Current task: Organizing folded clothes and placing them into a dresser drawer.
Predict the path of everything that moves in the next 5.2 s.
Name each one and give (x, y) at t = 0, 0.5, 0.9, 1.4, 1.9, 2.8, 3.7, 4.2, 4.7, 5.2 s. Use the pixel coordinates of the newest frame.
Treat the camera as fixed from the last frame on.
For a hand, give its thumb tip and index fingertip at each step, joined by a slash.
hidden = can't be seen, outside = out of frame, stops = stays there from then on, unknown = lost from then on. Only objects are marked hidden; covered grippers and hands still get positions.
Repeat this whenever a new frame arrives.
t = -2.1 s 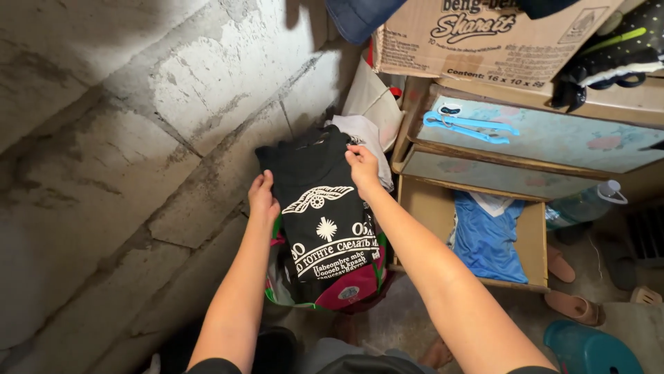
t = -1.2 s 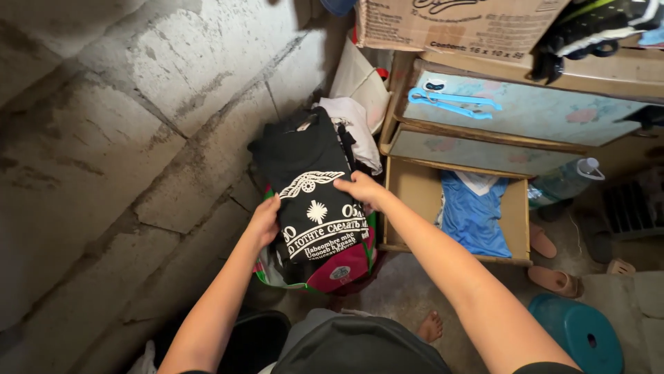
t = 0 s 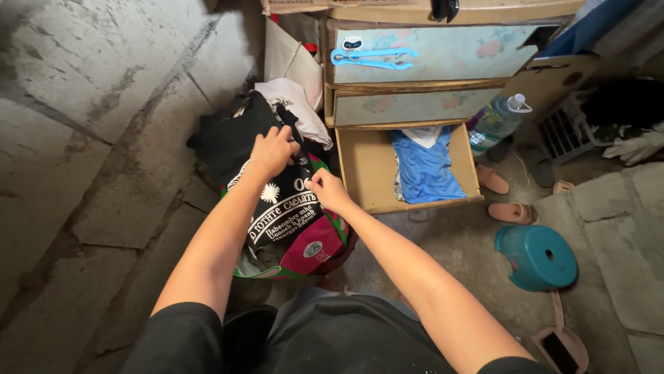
black T-shirt with white winged print: (265, 175) (268, 173) (262, 175) (270, 179) (315, 178) (467, 207) (452, 175) (458, 170) (451, 169) (448, 189)
left hand: (288, 164)/(294, 155) (289, 185)/(279, 160) (254, 192)/(231, 204) (245, 184)/(266, 188) (294, 179)/(311, 178) (451, 175)/(463, 192) (442, 140)/(435, 138) (427, 145)/(414, 138) (447, 180)/(426, 165) (451, 168)/(443, 140)
right hand: (306, 182)/(315, 180) (298, 194)/(312, 190) (293, 190)/(297, 190) (292, 171)/(295, 167) (372, 138)/(344, 160) (506, 170)/(481, 186) (469, 138)/(475, 131) (482, 145)/(493, 130) (475, 203)/(458, 175) (455, 170)/(455, 139)

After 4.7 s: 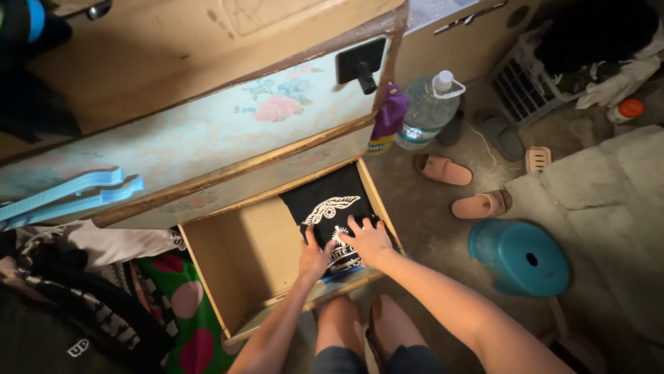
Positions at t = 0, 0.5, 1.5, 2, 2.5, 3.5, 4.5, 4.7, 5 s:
black T-shirt with white winged print: (334, 218) (344, 240) (313, 223) stops
olive green shirt with cream inner collar: (36, 338) (36, 338) (36, 338) (36, 338) (53, 330) (12, 351) (82, 286) (76, 295) (88, 292)
left hand: (331, 236)/(304, 220) (337, 212)/(321, 175) (295, 279)/(291, 251) outside/(45, 370) outside outside outside outside outside
right hand: (364, 267)/(335, 232) (341, 216)/(335, 170) (268, 275)/(261, 248) outside/(69, 367) outside outside (82, 341)/(104, 299) (66, 338)/(80, 306) (85, 341)/(109, 306)

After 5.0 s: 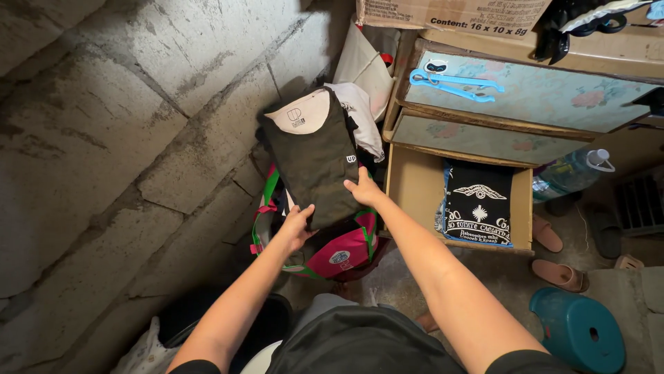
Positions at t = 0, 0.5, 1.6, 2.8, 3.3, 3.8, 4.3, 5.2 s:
olive green shirt with cream inner collar: (314, 158) (291, 102) (305, 149) (321, 155) (413, 187) (507, 235) (501, 241) (502, 233)
left hand: (312, 206)/(310, 204) (248, 104)/(259, 100) (313, 199)/(309, 199) (306, 181)/(317, 176) (387, 154)/(413, 162) (490, 201)/(507, 215) (487, 201)/(492, 209) (476, 174)/(474, 172)
right hand: (345, 181)/(357, 171) (315, 81)/(315, 80) (341, 178)/(362, 183) (343, 159)/(340, 156) (476, 174)/(435, 181) (548, 213)/(519, 220) (526, 218)/(524, 215) (532, 197)/(537, 188)

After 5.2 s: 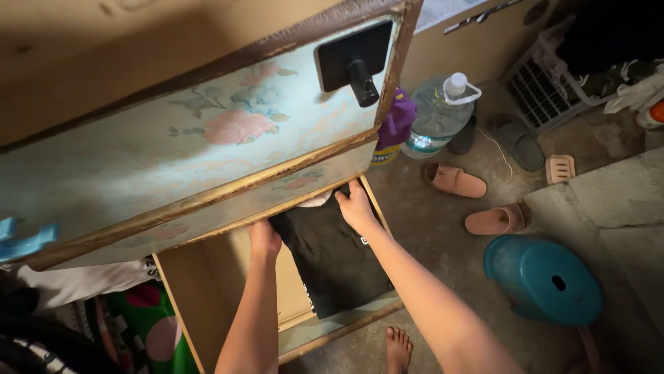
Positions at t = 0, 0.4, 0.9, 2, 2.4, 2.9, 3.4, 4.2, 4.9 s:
olive green shirt with cream inner collar: (332, 255) (335, 261) (334, 251) (312, 260) stops
left hand: (266, 203)/(269, 196) (313, 207)/(293, 194) (334, 269)/(306, 241) (300, 251)/(305, 217) (154, 339)/(173, 311) outside outside outside outside
right hand: (336, 194)/(340, 177) (320, 227)/(317, 187) (354, 261)/(315, 239) (323, 253)/(312, 225) (174, 310)/(165, 279) outside outside/(68, 343) outside outside

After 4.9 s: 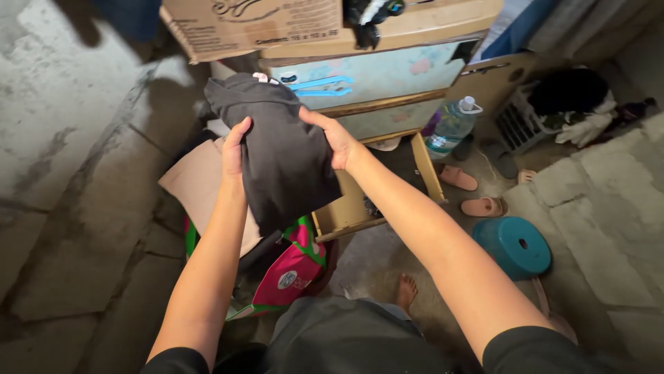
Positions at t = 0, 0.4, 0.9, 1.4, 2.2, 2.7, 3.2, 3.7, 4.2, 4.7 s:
plain dark grey shirt: (278, 151) (358, 157) (438, 184) (422, 180) (423, 184) (420, 189) (421, 175) (422, 178) stops
left hand: (247, 119)/(271, 118) (320, 136)/(335, 138) (409, 175)/(407, 178) (399, 165)/(397, 168) (385, 160)/(368, 158) (401, 163)/(389, 146) (400, 190)/(386, 179) (412, 198)/(407, 161) (410, 200)/(404, 162) (405, 179)/(399, 167)
right hand: (304, 109)/(286, 125) (367, 125)/(348, 142) (444, 160)/(436, 168) (428, 159)/(430, 154) (421, 151)/(431, 136) (407, 166)/(407, 145) (441, 207)/(413, 180) (419, 178)/(410, 168) (424, 188)/(408, 154) (424, 194)/(411, 176)

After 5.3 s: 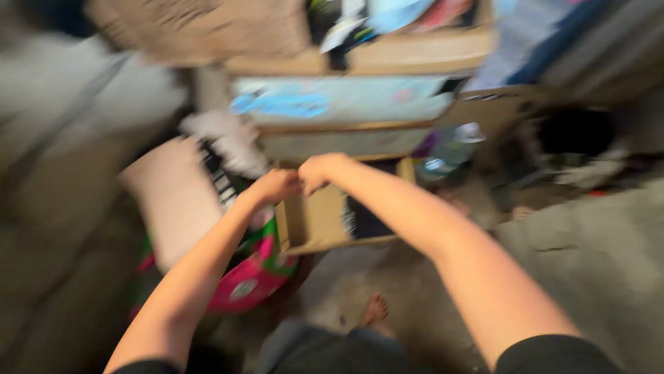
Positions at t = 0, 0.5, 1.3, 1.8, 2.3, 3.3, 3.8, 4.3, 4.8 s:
pale pink Forever Fridays T-shirt: (178, 203) (178, 203) (178, 202) (176, 184) (180, 195) (276, 161) (297, 195) (328, 202) (400, 215)
left hand: (300, 191)/(299, 183) (178, 217)/(165, 208) (177, 232)/(186, 228) (165, 210)/(178, 205) (151, 164)/(173, 155) (251, 162)/(238, 151) (276, 159)/(301, 167) (289, 149)/(326, 161) (384, 205)/(390, 207)
right hand: (310, 197)/(314, 189) (214, 207)/(208, 188) (206, 223)/(220, 217) (183, 192)/(188, 200) (187, 175)/(180, 185) (283, 154)/(285, 142) (310, 167)/(299, 156) (372, 177)/(337, 186) (419, 187)/(399, 199)

